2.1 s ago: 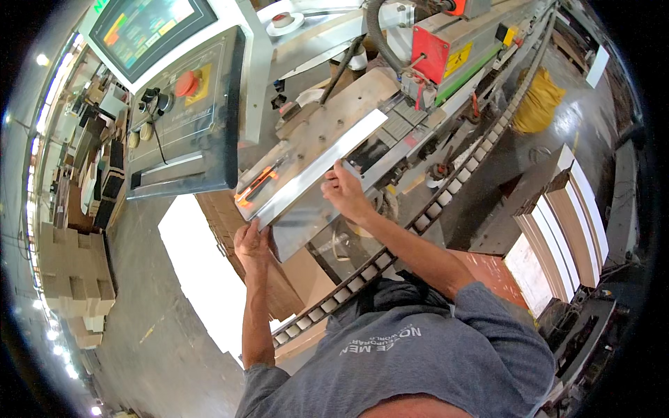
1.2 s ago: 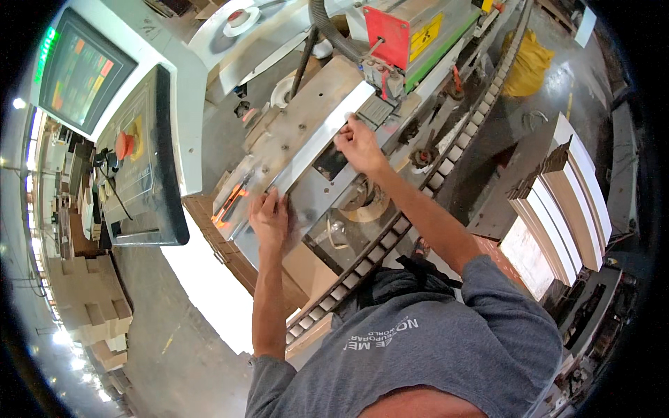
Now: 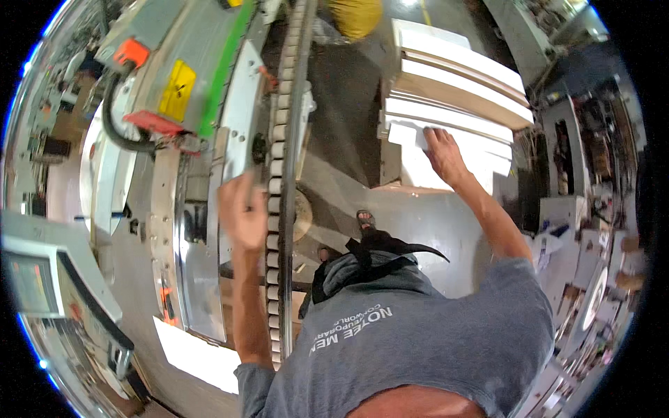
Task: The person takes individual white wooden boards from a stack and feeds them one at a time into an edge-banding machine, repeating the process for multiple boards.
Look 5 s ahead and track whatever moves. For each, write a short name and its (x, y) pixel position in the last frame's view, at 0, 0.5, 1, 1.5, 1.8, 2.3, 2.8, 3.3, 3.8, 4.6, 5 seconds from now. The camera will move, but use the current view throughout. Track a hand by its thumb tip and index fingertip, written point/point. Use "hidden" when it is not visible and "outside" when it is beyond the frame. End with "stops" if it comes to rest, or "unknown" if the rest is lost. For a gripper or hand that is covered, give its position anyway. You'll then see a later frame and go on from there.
narrow white board: (452, 147) (319, 218) (194, 272) (180, 269) (180, 262) (177, 224) (183, 186) hidden hidden hidden hidden
narrow white board: hidden hidden hidden hidden hidden hidden hidden (450, 116) (423, 133) (190, 263) (187, 263)
left hand: (256, 191)/(250, 172) (277, 255)/(262, 230) (215, 325)/(197, 322) (205, 328)/(194, 327) (199, 322)/(192, 320) (193, 279)/(189, 278) (189, 222)/(189, 222) (205, 201)/(201, 194) (262, 216)/(252, 200) (210, 322)/(198, 318) (203, 321)/(192, 320)
right hand: (427, 150)/(426, 129) (297, 243)/(269, 229) (218, 276)/(206, 254) (197, 278)/(189, 250) (194, 274)/(191, 247) (192, 219)/(189, 195) (250, 212)/(236, 198) (442, 126)/(438, 103) (425, 141)/(410, 124) (214, 279)/(202, 262) (201, 276)/(190, 252)

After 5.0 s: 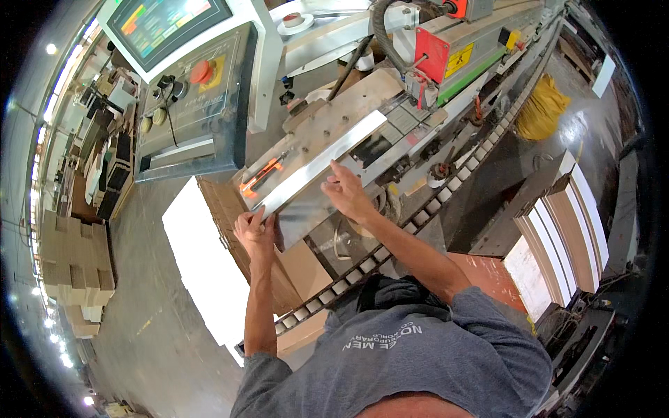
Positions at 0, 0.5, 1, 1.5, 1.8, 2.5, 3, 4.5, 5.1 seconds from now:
narrow white board: (319, 164) (321, 160) (347, 140) (382, 117) (378, 109) hidden hidden hidden hidden
narrow white board: hidden hidden hidden hidden (556, 248) (549, 259) (468, 218) (340, 143) (390, 118)
left hand: (269, 219)/(263, 209) (265, 220)/(260, 211) (293, 196)/(289, 189) (344, 150)/(341, 146) (362, 131)/(358, 122) (460, 191)/(470, 179) (374, 234)/(382, 209) (279, 205)/(276, 200) (335, 159)/(336, 154)
right hand: (324, 184)/(332, 159) (316, 187)/(328, 158) (347, 161)/(359, 133) (389, 148)/(394, 122) (486, 216)/(502, 194) (529, 254)/(537, 240) (409, 236)/(407, 212) (326, 173)/(340, 147) (384, 137)/(391, 116)

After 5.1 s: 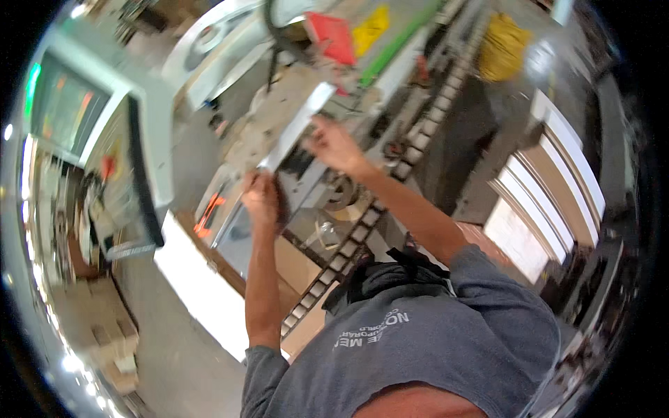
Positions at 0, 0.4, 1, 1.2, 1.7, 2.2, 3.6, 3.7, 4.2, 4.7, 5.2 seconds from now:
narrow white board: (298, 127) (298, 112) hidden hidden hidden hidden hidden hidden hidden hidden hidden
narrow white board: hidden (545, 196) (543, 198) (540, 211) (383, 199) (254, 198) (298, 127) (297, 124) (323, 102) hidden hidden
narrow white board: hidden hidden hidden hidden hidden hidden (532, 210) (532, 210) (539, 211) (527, 224) (409, 225)
left hand: (268, 179)/(266, 175) (278, 140)/(271, 133) (340, 157)/(340, 145) (396, 180)/(399, 160) (292, 242)/(292, 226) (237, 249)/(230, 241) (267, 172)/(263, 168) (267, 168)/(263, 164) (306, 138)/(301, 131) (381, 169)/(383, 153) (319, 253)/(318, 228)
right hand: (305, 144)/(309, 117) (452, 184)/(454, 165) (529, 191)/(531, 175) (514, 202)/(516, 183) (341, 223)/(322, 205) (270, 217)/(266, 192) (314, 163)/(308, 138) (321, 170)/(315, 145) (504, 206)/(514, 187) (501, 212)/(499, 198) (346, 240)/(325, 221)

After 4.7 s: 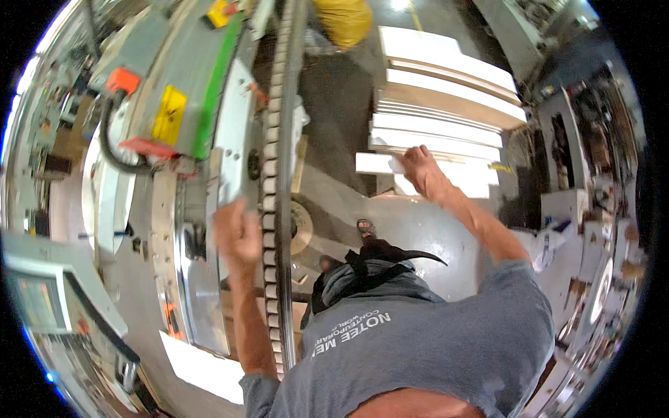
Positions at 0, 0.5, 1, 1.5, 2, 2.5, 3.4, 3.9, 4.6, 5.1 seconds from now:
narrow white board: (429, 169) (257, 267) (177, 297) (173, 290) (167, 267) (166, 235) hidden hidden hidden hidden
narrow white board: hidden hidden hidden hidden hidden hidden (439, 141) (425, 169) (206, 284) (187, 266)
left hand: (253, 213)/(245, 200) (251, 304)/(232, 288) (212, 327)/(196, 323) (205, 337)/(195, 335) (199, 316)/(193, 316) (194, 270)/(190, 271) (214, 215)/(205, 208) (297, 208)/(286, 186) (226, 340)/(206, 336) (204, 327)/(195, 325)
right hand: (408, 169)/(397, 158) (261, 285)/(233, 280) (213, 289)/(200, 273) (203, 291)/(194, 267) (194, 265)/(190, 242) (198, 231)/(189, 208) (419, 147)/(416, 132) (408, 177)/(401, 160) (233, 307)/(214, 297) (204, 289)/(192, 266)

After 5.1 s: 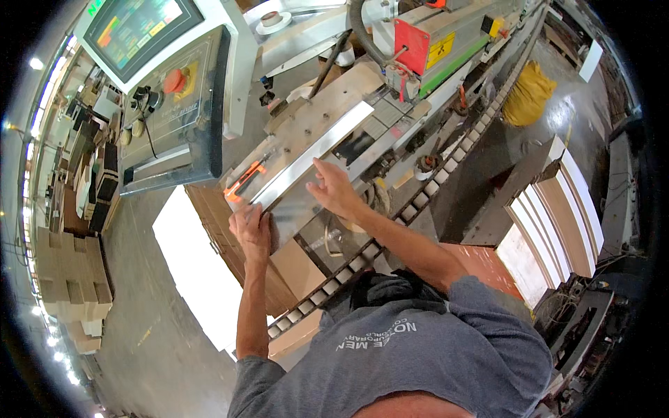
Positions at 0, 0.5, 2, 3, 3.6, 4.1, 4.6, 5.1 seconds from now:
narrow white board: hidden hidden (545, 228) (397, 190) (307, 157) (307, 156) (329, 135) (350, 112)
left hand: (263, 217)/(259, 207) (260, 215)/(257, 207) (358, 144)/(355, 134) (322, 234)/(322, 216) (262, 219)/(258, 210) (257, 216)/(253, 212) (283, 190)/(281, 185) (325, 140)/(321, 139)
right hand: (308, 186)/(315, 160) (307, 183)/(316, 156) (536, 222)/(542, 211) (377, 217)/(368, 197) (307, 184)/(315, 160) (302, 181)/(315, 154) (330, 148)/(343, 131) (397, 162)/(399, 141)

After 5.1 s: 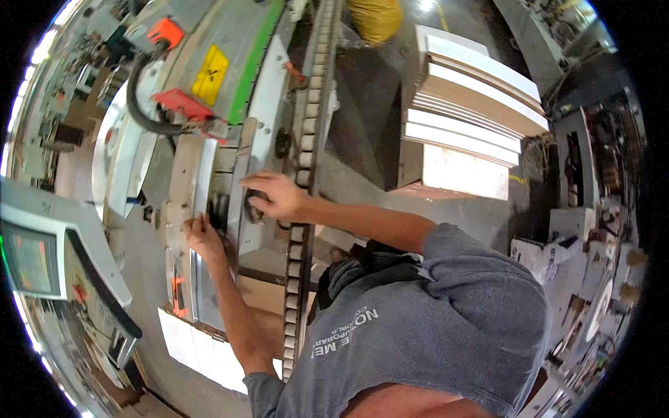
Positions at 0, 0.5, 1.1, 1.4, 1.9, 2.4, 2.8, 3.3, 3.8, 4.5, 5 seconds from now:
narrow white board: (205, 177) (208, 152) hidden hidden hidden hidden hidden hidden hidden hidden hidden
narrow white board: (463, 127) (470, 130) (465, 134) (381, 215) (201, 291) (187, 269) (183, 260) (187, 215) (205, 168) hidden hidden
narrow white board: hidden hidden hidden hidden hidden hidden hidden hidden (463, 143) (463, 160) (356, 197)
left hand: (204, 216)/(202, 218) (232, 191)/(226, 183) (271, 198)/(265, 184) (343, 221)/(333, 193) (234, 318)/(216, 317) (214, 311)/(204, 309) (207, 308)/(202, 307) (207, 263)/(201, 261) (202, 203)/(198, 203) (259, 195)/(251, 186) (286, 256)/(277, 235)
right hand: (257, 199)/(246, 179) (439, 147)/(440, 125) (449, 138)/(442, 125) (379, 202)/(361, 186) (250, 279)/(230, 264) (216, 267)/(210, 242) (209, 263)/(205, 235) (210, 209)/(210, 185) (362, 170)/(356, 153) (434, 164)/(432, 146) (308, 236)/(287, 225)

